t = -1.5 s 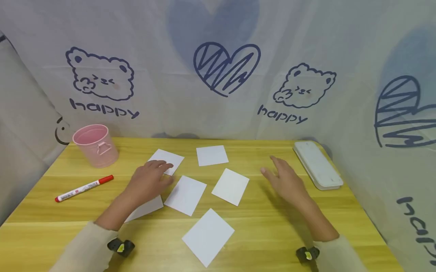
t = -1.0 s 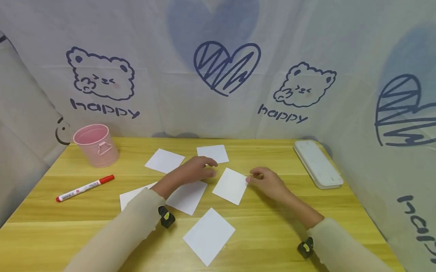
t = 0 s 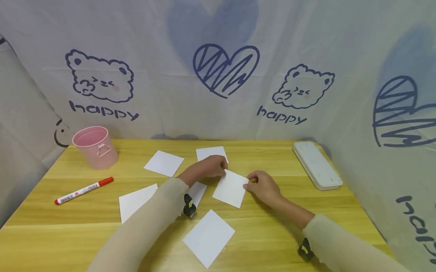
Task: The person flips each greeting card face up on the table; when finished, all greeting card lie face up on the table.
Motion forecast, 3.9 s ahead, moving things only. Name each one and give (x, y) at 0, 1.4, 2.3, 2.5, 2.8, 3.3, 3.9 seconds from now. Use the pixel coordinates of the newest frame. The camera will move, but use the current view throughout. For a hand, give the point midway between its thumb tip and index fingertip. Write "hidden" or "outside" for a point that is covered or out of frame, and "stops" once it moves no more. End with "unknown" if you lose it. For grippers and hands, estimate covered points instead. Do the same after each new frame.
white birthday greeting card: (231, 189) (211, 195) (229, 173) (228, 175) (231, 176) (250, 172) (258, 170)
left hand: (224, 170) (208, 170) (215, 169) (213, 167) (213, 163) (231, 160) (241, 159)
right hand: (243, 179) (226, 185) (244, 163) (244, 163) (246, 161) (260, 158) (265, 158)

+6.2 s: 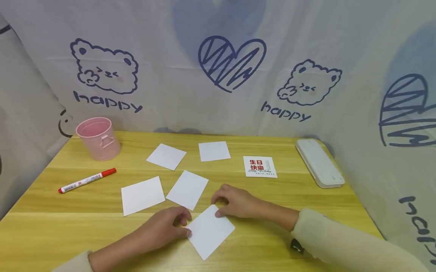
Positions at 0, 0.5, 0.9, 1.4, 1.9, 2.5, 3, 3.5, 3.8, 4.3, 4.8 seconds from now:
white card with red calligraphy: (210, 231) (208, 229) (208, 227) (208, 225) (206, 223) (206, 225) (206, 223) (206, 226) (206, 226) (205, 224) (208, 217)
left hand: (192, 222) (188, 220) (189, 219) (188, 217) (187, 215) (187, 214) (188, 214) (188, 215) (187, 215) (187, 213) (191, 200)
right hand: (212, 206) (215, 205) (215, 206) (216, 204) (216, 202) (216, 203) (216, 203) (216, 206) (215, 205) (215, 203) (219, 196)

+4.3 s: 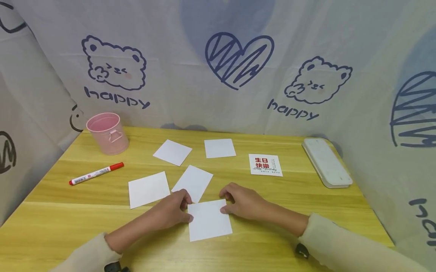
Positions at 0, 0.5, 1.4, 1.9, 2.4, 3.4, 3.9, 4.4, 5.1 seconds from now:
white card with red calligraphy: (209, 220) (212, 213) (230, 181) (230, 184) (237, 187) (244, 184) (254, 193) (269, 195) (273, 193)
left hand: (191, 208) (196, 196) (209, 163) (220, 167) (227, 180) (225, 174) (237, 175) (249, 178) (254, 178)
right hand: (219, 200) (224, 193) (243, 166) (243, 175) (238, 171) (259, 165) (266, 176) (276, 179) (280, 177)

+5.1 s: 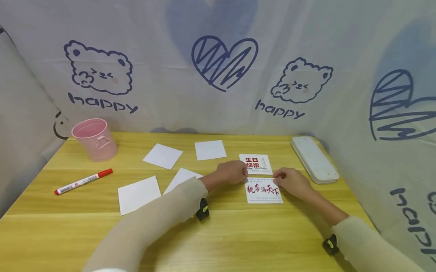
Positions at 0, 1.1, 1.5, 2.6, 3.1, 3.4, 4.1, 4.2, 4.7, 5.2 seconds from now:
white card with red calligraphy: (211, 150) (210, 150) (210, 150) (210, 148) (213, 159) (216, 177) (223, 175) (224, 176) (219, 171) (218, 154)
left hand: (244, 177) (196, 143) (196, 144) (198, 140) (200, 145) (201, 159) (209, 163) (209, 163) (204, 159) (198, 155)
right hand: (270, 176) (219, 139) (218, 142) (221, 140) (230, 148) (235, 165) (236, 159) (237, 158) (233, 157) (236, 154)

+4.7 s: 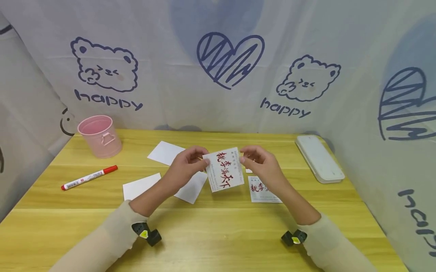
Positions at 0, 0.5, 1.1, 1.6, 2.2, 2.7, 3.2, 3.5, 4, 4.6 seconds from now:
white card with red calligraphy: (224, 169) (223, 152) (224, 164) (227, 159) stops
left hand: (208, 157) (203, 153) (208, 152) (214, 150) (213, 153) (212, 150) (193, 160) (190, 167) stops
right hand: (238, 155) (240, 152) (238, 153) (237, 149) (235, 152) (234, 150) (209, 171) (205, 174) stops

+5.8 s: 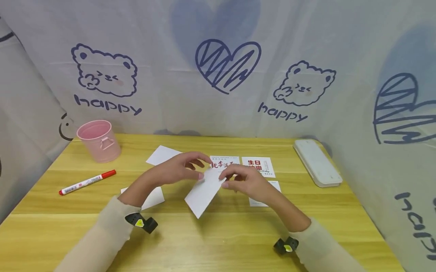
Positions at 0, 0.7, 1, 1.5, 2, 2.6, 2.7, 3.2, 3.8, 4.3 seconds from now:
white card with red calligraphy: (205, 190) (223, 176) (223, 189) (225, 173) (214, 184) (217, 169) (216, 174) (226, 187) (228, 194) (228, 193)
left hand: (207, 168) (205, 164) (211, 167) (210, 162) (212, 164) (206, 158) (207, 161) (209, 174) (212, 180) (212, 180)
right hand: (220, 179) (234, 159) (225, 168) (232, 160) (225, 166) (231, 155) (229, 158) (236, 173) (237, 182) (237, 183)

